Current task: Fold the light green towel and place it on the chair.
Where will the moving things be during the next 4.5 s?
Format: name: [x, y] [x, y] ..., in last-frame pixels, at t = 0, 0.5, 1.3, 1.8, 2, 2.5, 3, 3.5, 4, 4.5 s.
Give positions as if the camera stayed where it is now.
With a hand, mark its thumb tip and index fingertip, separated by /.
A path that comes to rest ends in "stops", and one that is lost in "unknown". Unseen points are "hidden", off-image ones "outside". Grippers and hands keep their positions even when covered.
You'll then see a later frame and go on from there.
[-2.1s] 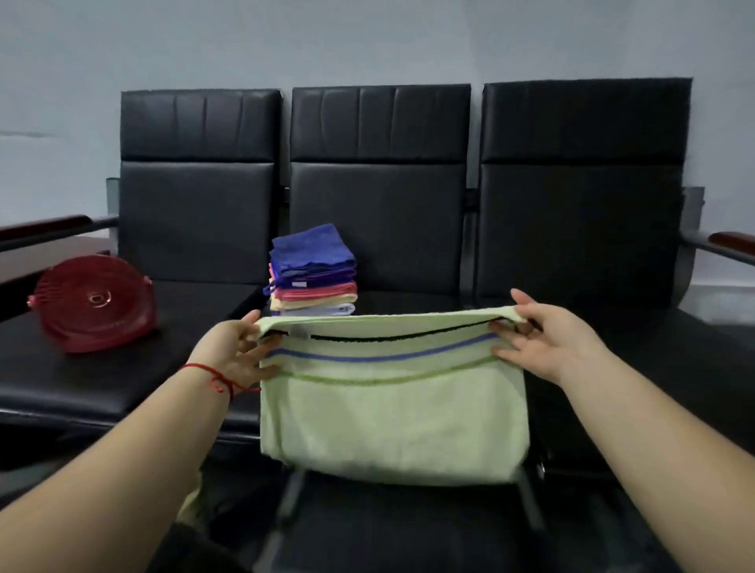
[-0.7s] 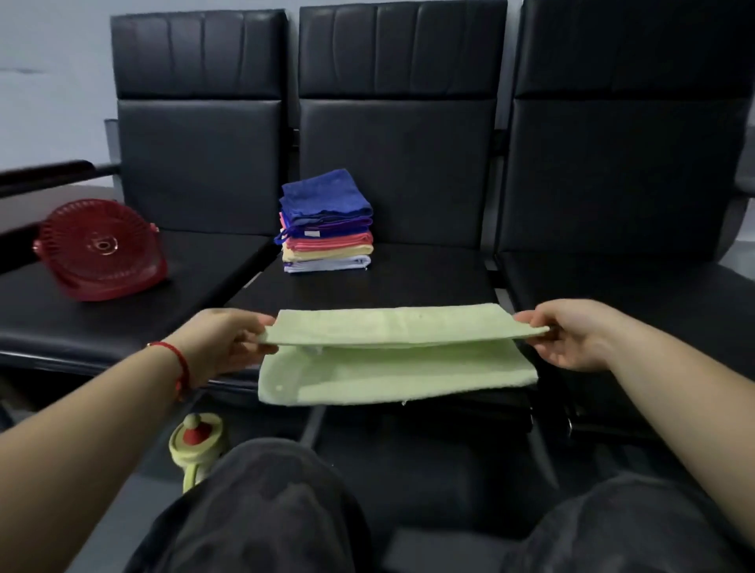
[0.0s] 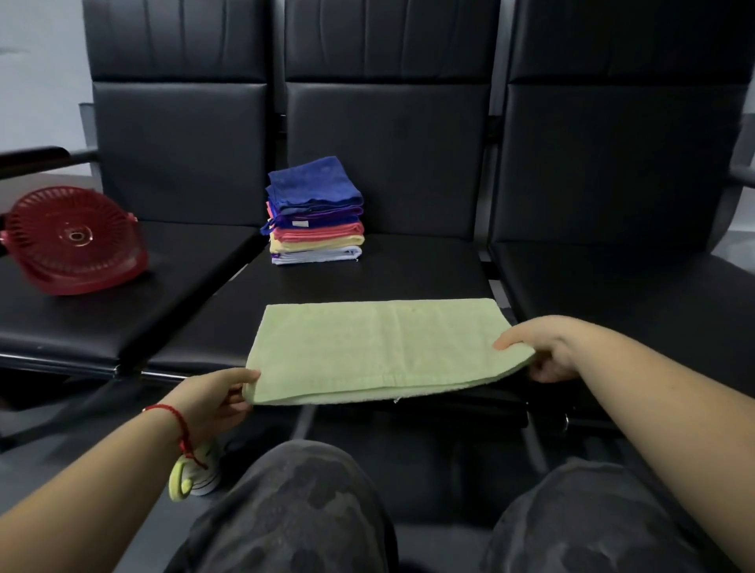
light green towel: [385, 350] [341, 343] [317, 352] [335, 304] [331, 241] [314, 170] [318, 189] [320, 198] [387, 234] [454, 276]
stack of folded colored towels: [315, 213] [315, 213] [315, 213] [315, 213] [315, 213] [315, 213] [315, 213] [319, 223] [385, 279] [460, 376]
left hand: [263, 376]/[258, 386] [260, 372]/[258, 368] [262, 353]/[254, 344] [281, 298]/[295, 299] [278, 247]/[290, 234] [277, 178]/[275, 164] [289, 178]/[294, 211] [298, 211]/[309, 230] [356, 245]/[367, 287] [407, 278]/[417, 322]
right hand: [491, 355]/[495, 351] [365, 256]/[363, 253] [357, 341]/[367, 348] [390, 289]/[363, 268] [379, 229]/[358, 208] [351, 155]/[338, 142] [335, 174]/[341, 197] [343, 196]/[340, 222] [417, 235]/[418, 278] [497, 280]/[480, 332]

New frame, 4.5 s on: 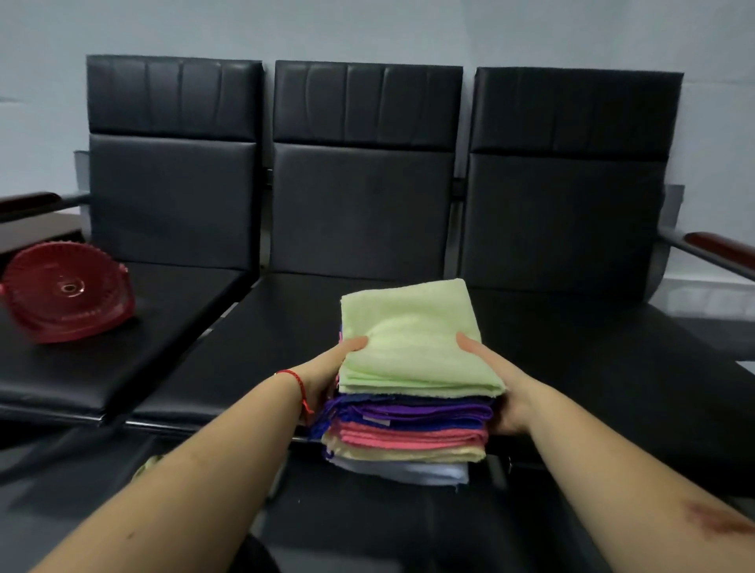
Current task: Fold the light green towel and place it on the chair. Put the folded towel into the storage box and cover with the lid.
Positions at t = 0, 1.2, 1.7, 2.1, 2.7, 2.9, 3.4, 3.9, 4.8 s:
light green towel: [413, 337] [486, 170] outside outside outside outside outside outside [746, 320]
stack of folded colored towels: [407, 435] [485, 162] outside outside outside outside outside outside outside
left hand: [373, 339]/[382, 375] [450, 176]/[456, 197] outside outside outside outside outside outside [717, 333]/[715, 337]
right hand: [446, 344]/[437, 384] [517, 186]/[506, 200] outside outside outside outside outside outside outside/[748, 340]

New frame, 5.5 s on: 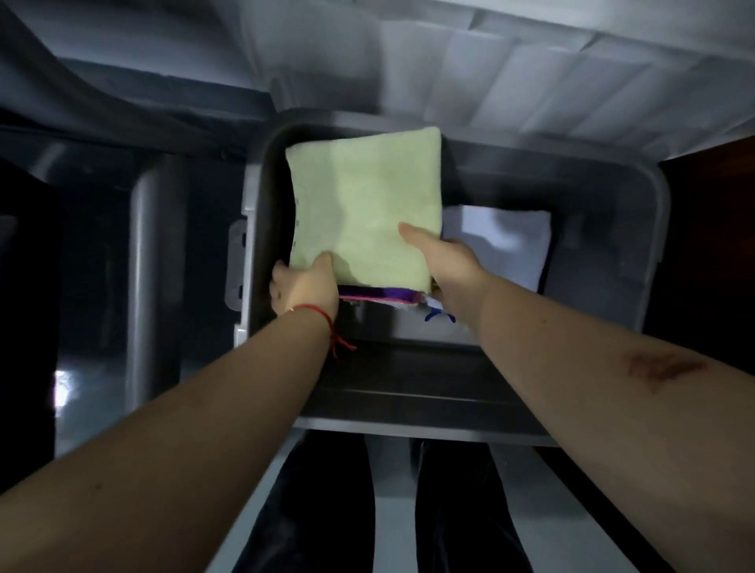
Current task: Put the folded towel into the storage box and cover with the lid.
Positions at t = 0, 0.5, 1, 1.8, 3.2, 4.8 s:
light green towel: [366, 213] [370, 189] [500, 270] [541, 265] hidden hidden
stack of folded colored towels: [375, 295] [373, 276] [418, 222] [418, 222] hidden hidden
white plastic box lid: [501, 77] [501, 77] [501, 77] [501, 77] [459, 272] [443, 269]
left hand: [324, 251]/[283, 262] [258, 207]/[315, 200] [436, 262]/[444, 260] [467, 9]/[483, 12] [420, 419]/[432, 443] [253, 264]/[274, 289]
right hand: [396, 229]/[399, 242] [395, 216]/[379, 213] [520, 309]/[502, 292] [639, 46]/[638, 52] [574, 423]/[556, 459] [641, 272]/[612, 290]

